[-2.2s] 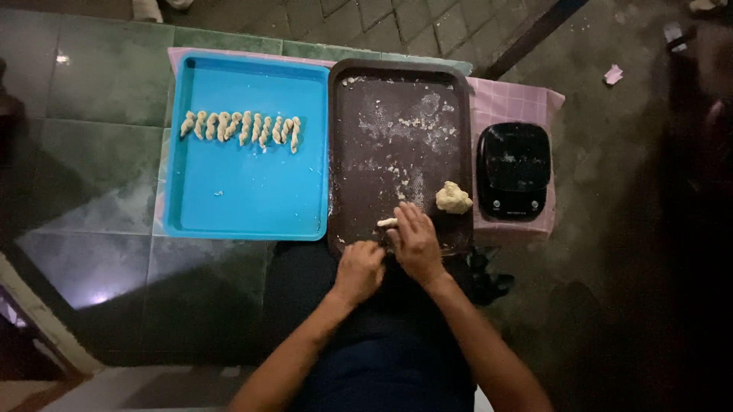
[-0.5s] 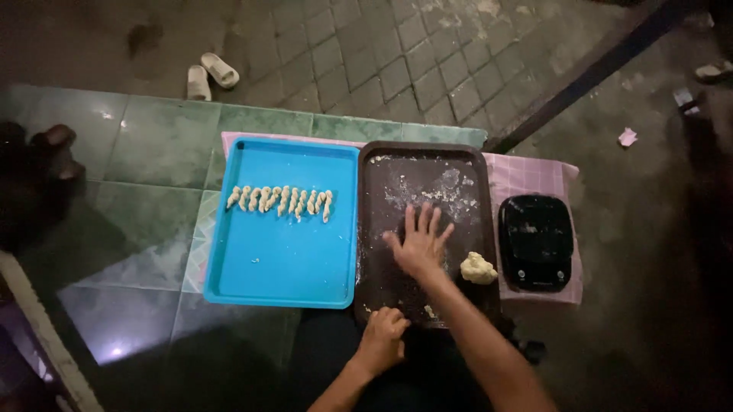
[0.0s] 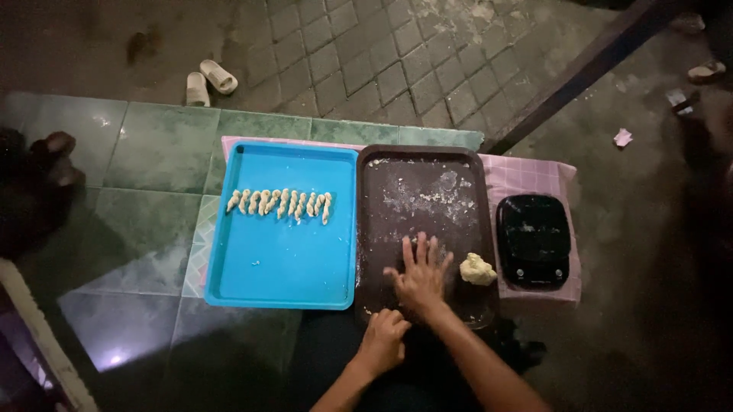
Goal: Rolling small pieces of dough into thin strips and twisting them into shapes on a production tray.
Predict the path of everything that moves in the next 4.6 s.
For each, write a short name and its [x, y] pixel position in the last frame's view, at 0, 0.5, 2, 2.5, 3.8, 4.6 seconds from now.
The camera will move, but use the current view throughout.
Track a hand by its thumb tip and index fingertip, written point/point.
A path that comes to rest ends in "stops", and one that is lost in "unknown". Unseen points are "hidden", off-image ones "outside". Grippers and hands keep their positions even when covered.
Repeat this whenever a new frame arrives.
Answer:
right hand: [390, 267]/[409, 236] [387, 282]/[405, 248] [391, 226]/[417, 200] [389, 246]/[412, 218] [394, 221]/[419, 197] [389, 276]/[410, 243]

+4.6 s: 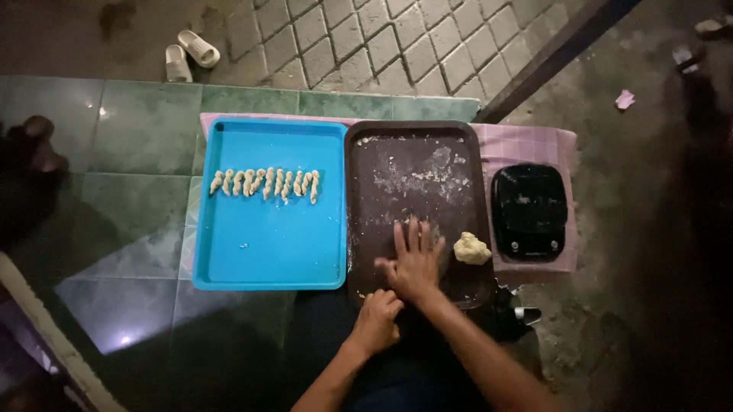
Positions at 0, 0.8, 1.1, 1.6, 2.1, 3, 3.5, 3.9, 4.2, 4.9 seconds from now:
left hand: [390, 319]/[399, 312] [395, 324]/[402, 311] [392, 321]/[397, 314] [398, 321]/[399, 313] [397, 318]/[399, 312] [408, 268]/[406, 241] [398, 263]/[400, 235] [394, 258]/[397, 229] [393, 274]/[397, 241] [397, 283]/[391, 252]
right hand: [379, 254]/[400, 220] [376, 215]/[401, 187] [375, 248]/[399, 214] [378, 225]/[401, 194] [393, 187]/[417, 160] [393, 281]/[405, 232] [387, 275]/[401, 232] [387, 263]/[402, 228] [387, 274]/[402, 239] [392, 283]/[408, 248]

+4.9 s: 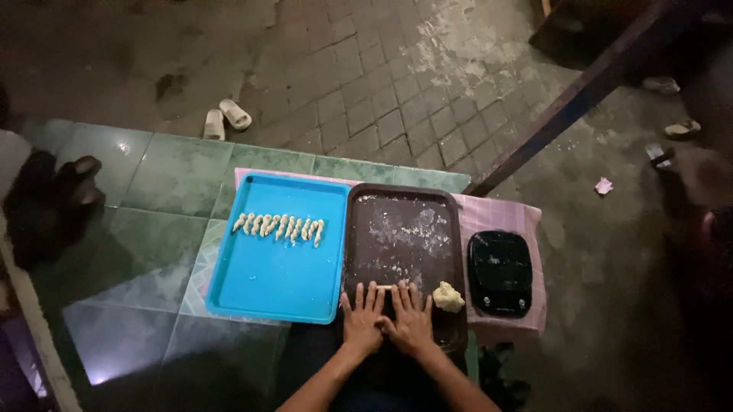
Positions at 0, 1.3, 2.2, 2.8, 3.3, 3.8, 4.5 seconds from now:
right hand: [378, 319]/[396, 287] [378, 315]/[391, 282] [377, 304]/[389, 277] [399, 293]/[408, 271] [397, 303]/[401, 282] [386, 312]/[393, 284] [384, 315]/[395, 287]

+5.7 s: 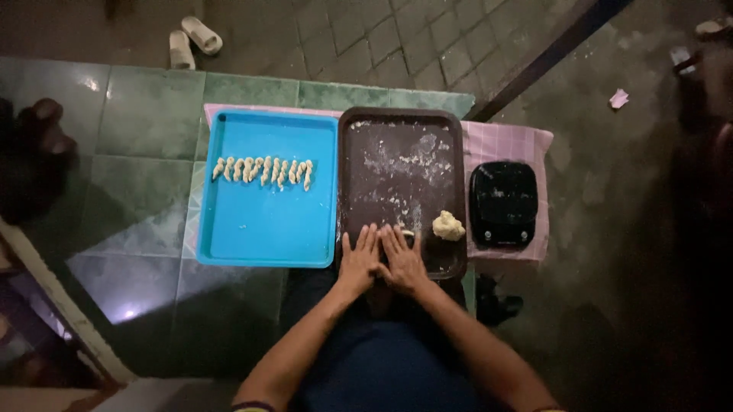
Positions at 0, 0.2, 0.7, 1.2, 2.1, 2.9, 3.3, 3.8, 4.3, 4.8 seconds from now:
left hand: [374, 266]/[379, 234] [376, 264]/[378, 232] [379, 277]/[375, 240] [378, 271]/[374, 236] [383, 263]/[381, 232] [377, 265]/[375, 229] [377, 266]/[380, 235] [373, 263]/[378, 237] [381, 267]/[380, 234] [381, 251]/[377, 232]
right hand: [371, 269]/[382, 232] [371, 268]/[382, 232] [373, 277]/[382, 239] [372, 271]/[381, 236] [375, 262]/[386, 230] [376, 265]/[389, 231] [363, 270]/[374, 231] [366, 274]/[376, 235] [377, 262]/[391, 229] [393, 250]/[392, 230]

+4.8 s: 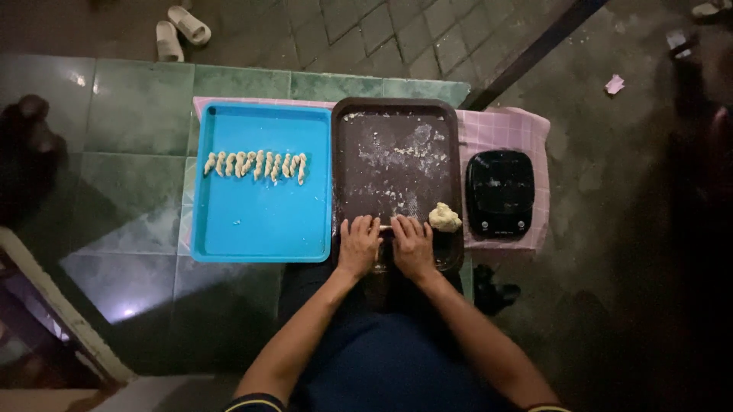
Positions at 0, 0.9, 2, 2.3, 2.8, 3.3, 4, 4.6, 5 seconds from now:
thin dough strip: [385, 228] [386, 205] hidden hidden [396, 208] [392, 210] [386, 209] [377, 210] [378, 212]
left hand: [380, 241]/[377, 222] [372, 214]/[378, 204] [370, 255]/[374, 247] [370, 256]/[375, 249] [370, 258]/[374, 247] [386, 244]/[387, 216] [378, 235]/[378, 210] [377, 252]/[372, 215] [377, 250]/[371, 215]
right hand: [393, 240]/[391, 220] [400, 221]/[392, 205] [358, 194]/[376, 161] [359, 208]/[376, 175] [388, 220]/[408, 183] [372, 250]/[380, 212] stops

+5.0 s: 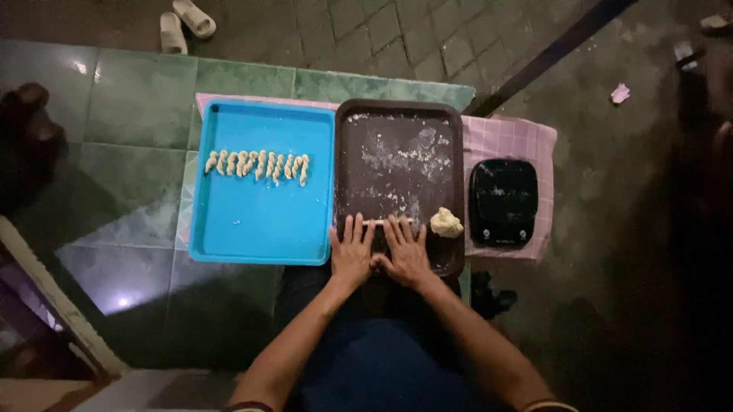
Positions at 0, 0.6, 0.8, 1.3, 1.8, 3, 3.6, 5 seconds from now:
left hand: [377, 261]/[372, 225] [388, 250]/[376, 216] [392, 254]/[392, 221] [387, 254]/[387, 224] [384, 251]/[386, 219] [374, 257]/[377, 225] [380, 269]/[375, 228] [380, 253]/[383, 225]

